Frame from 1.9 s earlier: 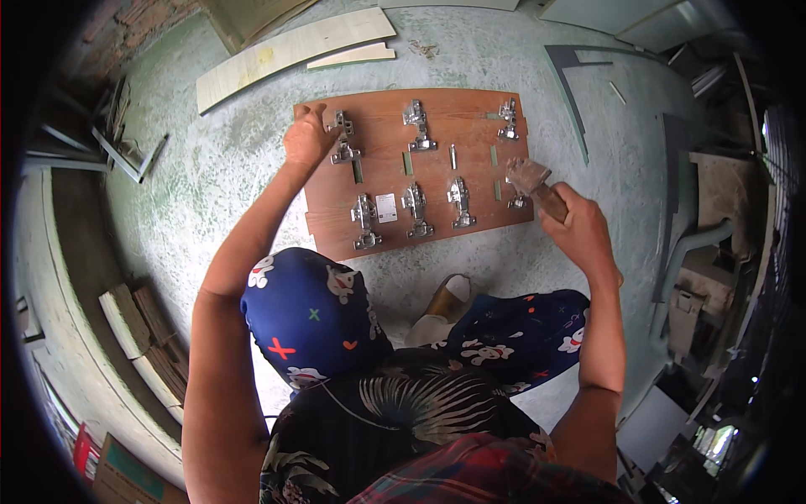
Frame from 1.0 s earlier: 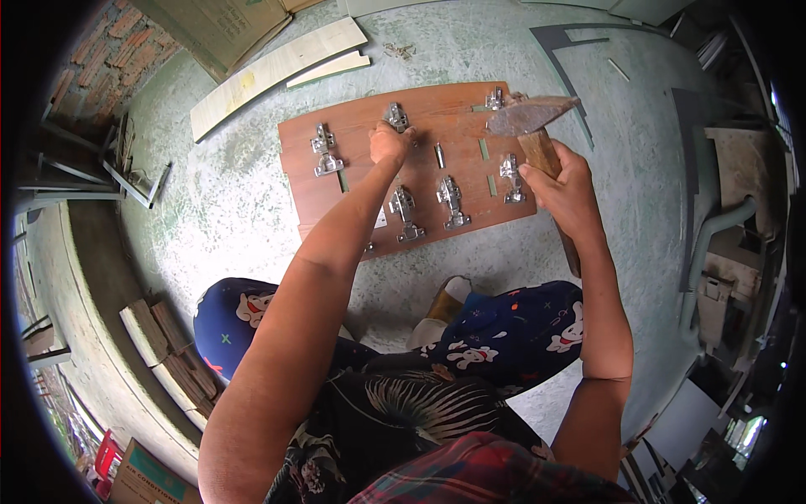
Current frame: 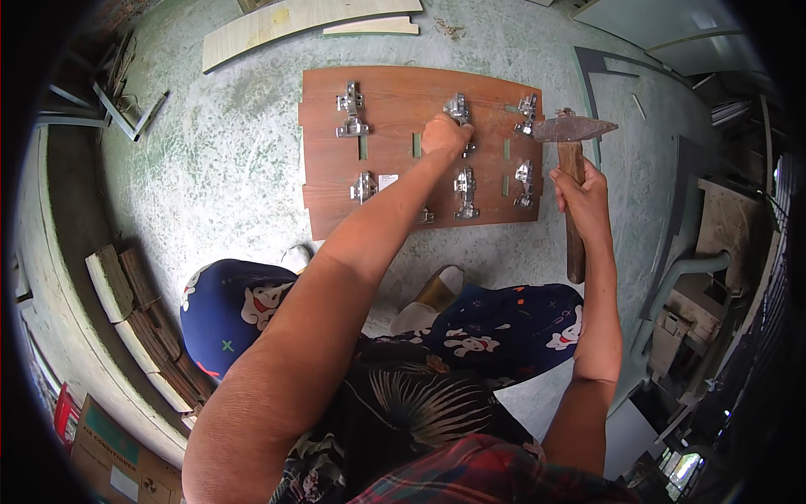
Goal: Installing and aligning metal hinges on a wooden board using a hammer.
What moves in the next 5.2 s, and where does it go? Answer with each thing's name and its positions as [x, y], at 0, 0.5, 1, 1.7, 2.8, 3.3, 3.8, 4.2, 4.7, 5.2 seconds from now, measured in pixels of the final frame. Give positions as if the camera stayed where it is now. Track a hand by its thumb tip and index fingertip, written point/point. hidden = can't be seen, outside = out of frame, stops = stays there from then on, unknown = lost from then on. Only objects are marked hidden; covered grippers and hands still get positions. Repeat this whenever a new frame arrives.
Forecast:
hammer with wooden handle: [570, 166] [560, 165] [568, 171] [566, 184] [469, 183] [465, 177] [455, 171] [452, 173] [463, 180] [458, 166]
silver metal hinge: [460, 120] [448, 130] [425, 114] [419, 132] stops
left hand: [472, 130]/[450, 128] [453, 138]/[432, 138] [417, 100]/[416, 99] [421, 125]/[417, 126] [430, 118]/[429, 105] [433, 123]/[434, 104] [433, 125]/[432, 104] [432, 124]/[430, 104] [428, 115]/[422, 92] [364, 106]/[342, 106]
right hand: [553, 170]/[555, 171] [540, 168]/[544, 168] [548, 175]/[548, 164] [549, 191]/[549, 180] [455, 188]/[462, 182] [452, 181]/[457, 180] [441, 178]/[451, 173] [441, 181]/[453, 172] [450, 185]/[457, 180] [444, 174]/[450, 170]

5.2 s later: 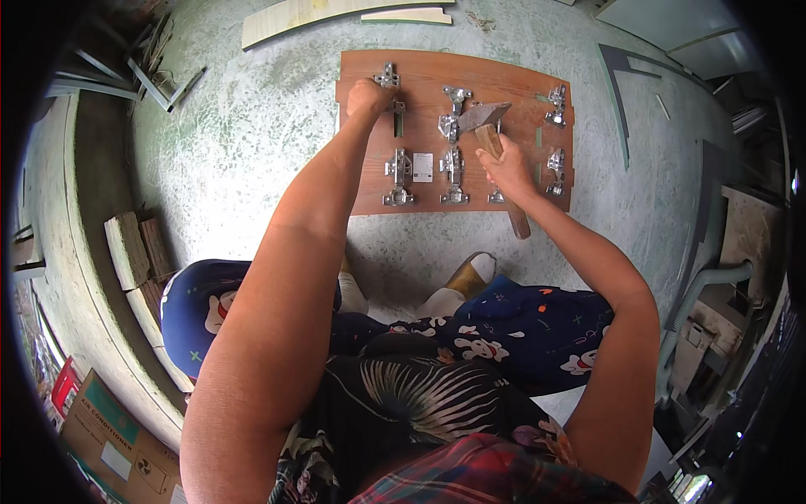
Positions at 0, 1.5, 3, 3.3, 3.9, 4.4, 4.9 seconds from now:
hammer with wooden handle: [491, 146] [459, 145] [508, 142] [502, 147] [501, 149] [500, 151] [490, 151]
silver metal hinge: [389, 88] [399, 111] [410, 124] [404, 122] [391, 121] [395, 117] [403, 119]
left hand: [398, 90]/[375, 90] [409, 98]/[389, 105] [412, 124]/[407, 108] [408, 115]/[399, 104] [413, 106]/[391, 100] [407, 105]/[385, 98] [413, 100]/[393, 90]
right hand: [478, 152]/[483, 150] [448, 158]/[461, 156] [490, 144]/[496, 146] [486, 152]/[490, 153] [484, 153]/[490, 153] [484, 156]/[488, 155] [476, 159]/[481, 158]

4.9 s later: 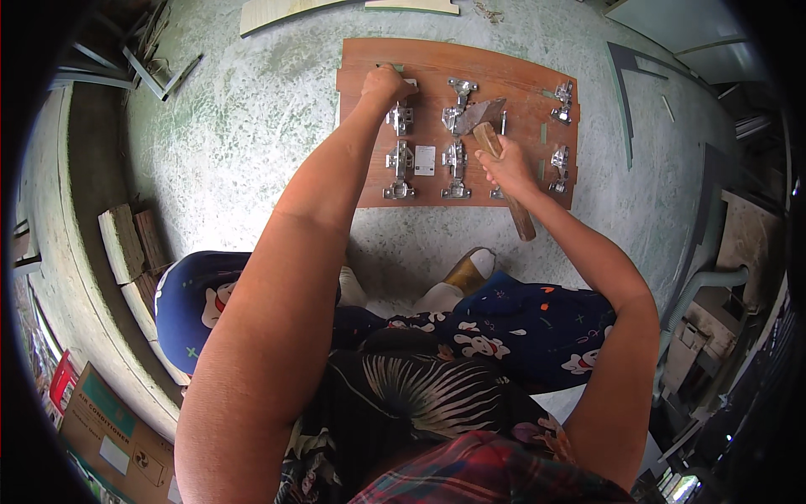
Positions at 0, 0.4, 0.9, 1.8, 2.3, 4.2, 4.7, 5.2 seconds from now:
hammer with wooden handle: [491, 145] [464, 139] [456, 136] [436, 140] [466, 133] [499, 171] stops
left hand: [412, 90]/[392, 79] [398, 91]/[391, 91] [396, 87]/[396, 84] [393, 87]/[394, 82] [393, 58]/[380, 52] outside/[618, 480] outside/[633, 475] outside/[627, 469]
right hand: [477, 153]/[481, 151] [453, 150]/[464, 147] [444, 147]/[455, 140] [434, 152]/[441, 138] [464, 144]/[473, 129] [496, 180]/[501, 165] stops

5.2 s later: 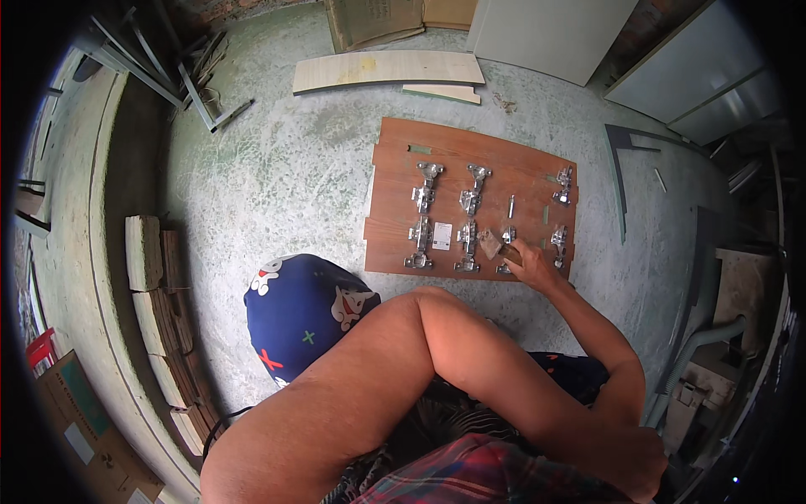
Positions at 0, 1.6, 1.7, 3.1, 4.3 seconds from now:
hammer with wooden handle: [510, 253] [507, 259] [506, 260] [605, 241] [615, 275]
left hand: outside/[627, 489] outside/[627, 501] outside/[625, 501] [680, 476]/[676, 473] [609, 346]/[620, 325]
right hand: [507, 261]/[512, 245] [506, 270]/[512, 257] [506, 270]/[512, 257] [600, 251]/[607, 244] [577, 247]/[585, 236]

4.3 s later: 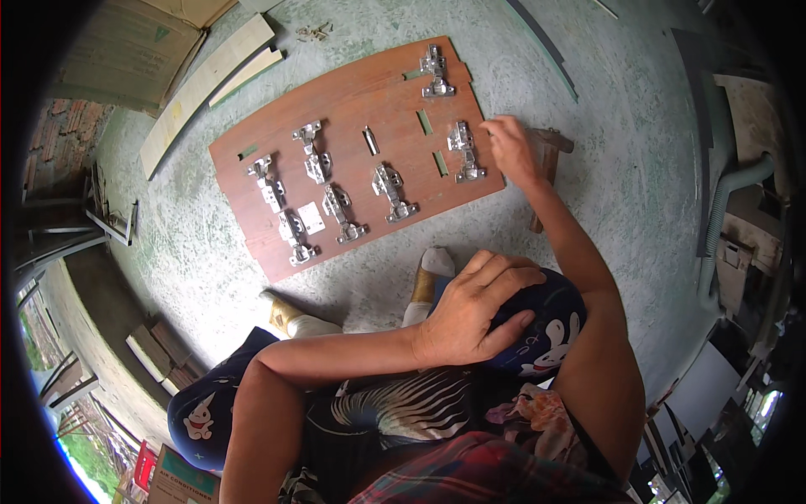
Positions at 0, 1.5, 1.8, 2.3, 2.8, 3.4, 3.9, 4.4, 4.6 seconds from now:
silver metal hinge: [465, 151] [442, 149] [443, 149] [435, 152] stops
left hand: [521, 318]/[538, 280] [508, 313]/[526, 277] [499, 283]/[513, 256] [405, 201]/[408, 190] [401, 193]/[403, 182] [388, 187]/[389, 175] [380, 186]/[391, 169] [386, 191]/[398, 176] [386, 188]/[396, 175]
right hand: [501, 138]/[504, 120] [439, 155]/[453, 150] [438, 155]/[456, 148] [439, 115]/[426, 105] outside outside [544, 443]/[593, 488] [576, 267]/[605, 192] [548, 254]/[540, 155]

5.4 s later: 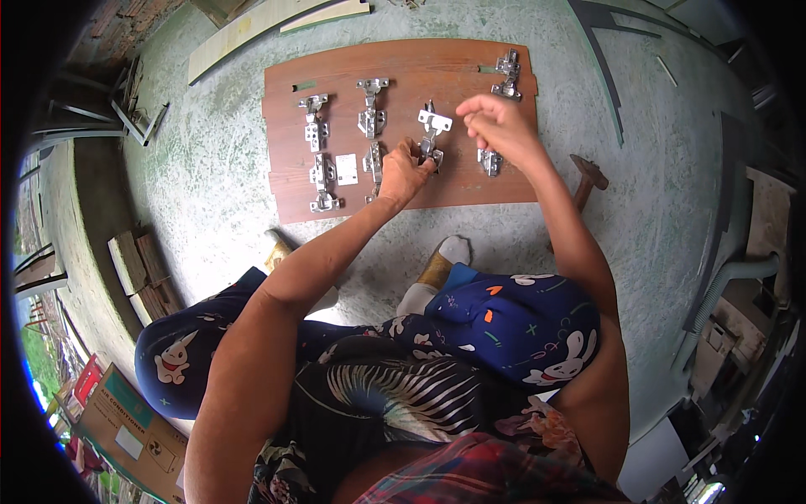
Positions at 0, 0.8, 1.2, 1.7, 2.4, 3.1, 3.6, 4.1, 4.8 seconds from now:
left hand: [433, 162]/[419, 158] [447, 167]/[424, 158] [445, 168]/[422, 159] [384, 166]/[357, 158] [354, 174]/[357, 167] [364, 168]/[373, 164] [365, 171]/[377, 163] [358, 146]/[370, 133] [367, 98]/[354, 98]
right hand: [469, 119]/[460, 116] [440, 155]/[440, 155] [437, 152]/[434, 151] [445, 142]/[446, 143] [457, 111]/[452, 108] [449, 128]/[447, 127] [446, 136]/[445, 133] [447, 137]/[446, 133] [450, 142]/[450, 138]

